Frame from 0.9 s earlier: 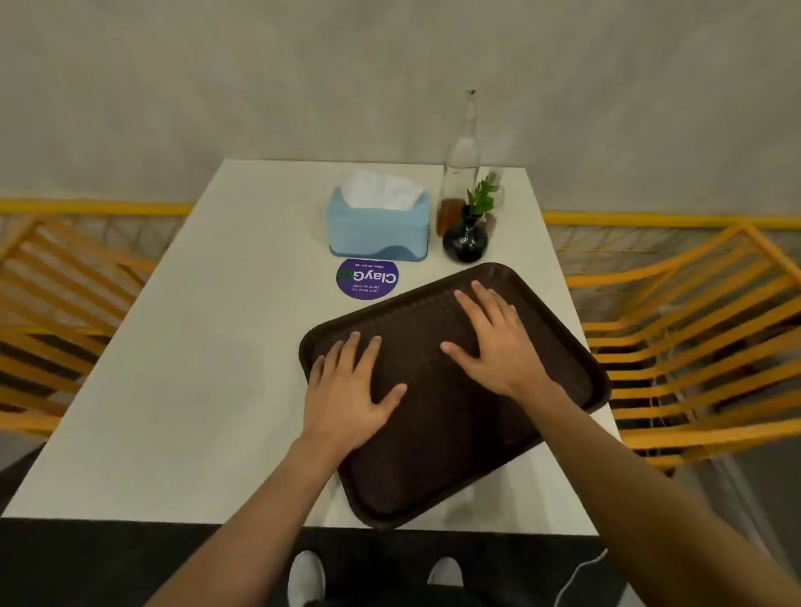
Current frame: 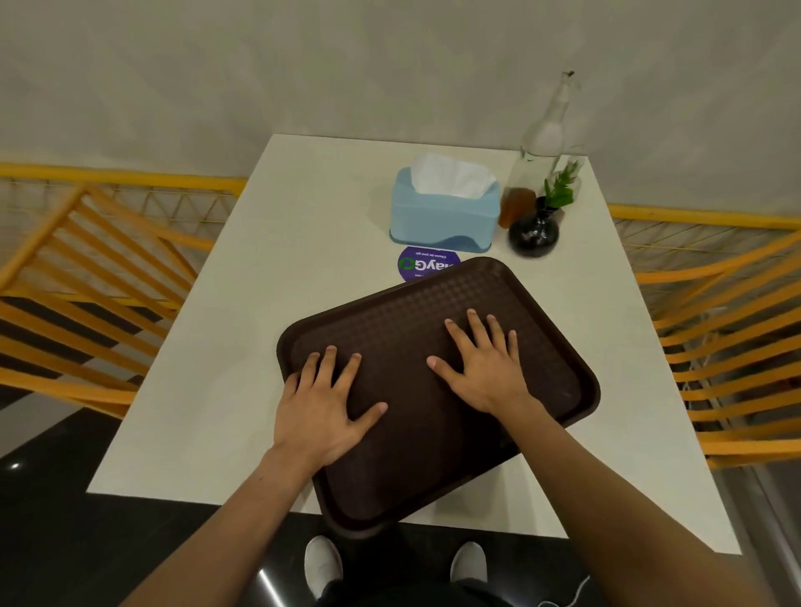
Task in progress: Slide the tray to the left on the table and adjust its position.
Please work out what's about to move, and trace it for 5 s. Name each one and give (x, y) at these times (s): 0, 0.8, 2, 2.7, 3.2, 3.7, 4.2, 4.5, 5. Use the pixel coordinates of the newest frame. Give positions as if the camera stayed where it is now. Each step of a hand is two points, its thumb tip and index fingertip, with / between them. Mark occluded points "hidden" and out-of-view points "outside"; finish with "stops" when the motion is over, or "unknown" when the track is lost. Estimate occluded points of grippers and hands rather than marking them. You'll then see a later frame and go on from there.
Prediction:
dark brown plastic tray: (429, 384) (325, 368) (305, 362) (273, 326) (289, 317) (292, 313) stops
left hand: (384, 400)/(354, 354) (282, 419)/(252, 375) (238, 370)/(207, 334) (197, 343)/(172, 300) (217, 333)/(191, 293) (222, 332)/(194, 293) (220, 332)/(193, 293) (216, 331)/(189, 291) (251, 278)/(240, 235)
right hand: (433, 355)/(449, 319) (395, 364)/(431, 331) (380, 360)/(406, 331) (351, 354)/(375, 328) (352, 346)/(387, 316) (354, 341)/(387, 309) (355, 342)/(387, 311) (352, 342)/(386, 309) (397, 290)/(430, 270)

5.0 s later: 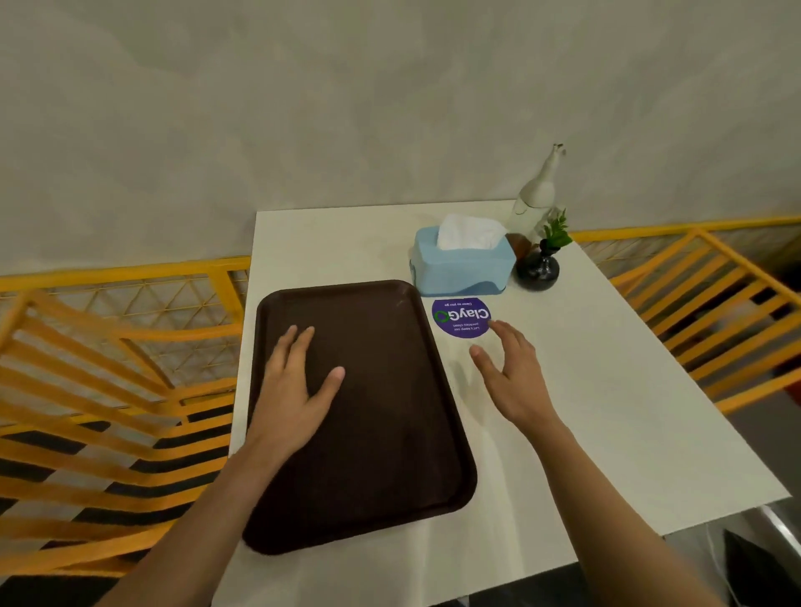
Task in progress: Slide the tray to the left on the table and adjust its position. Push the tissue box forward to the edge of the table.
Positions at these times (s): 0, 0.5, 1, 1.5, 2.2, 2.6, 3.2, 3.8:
light blue tissue box: (462, 259) (462, 259) (463, 259) (456, 245) (355, 226) (313, 212) (299, 208) (297, 206)
left hand: (341, 365)/(309, 324) (450, 282)/(403, 249) (458, 282)/(417, 259) (447, 267)/(418, 250) (340, 248)/(310, 227) (294, 232)/(269, 214) (282, 225)/(260, 212) (280, 223)/(260, 212)
right hand: (473, 346)/(491, 321) (495, 266)/(521, 236) (487, 284)/(505, 251) (483, 267)/(496, 244) (381, 244)/(396, 221) (335, 228)/(353, 209) (318, 220)/(335, 206) (318, 220)/(336, 204)

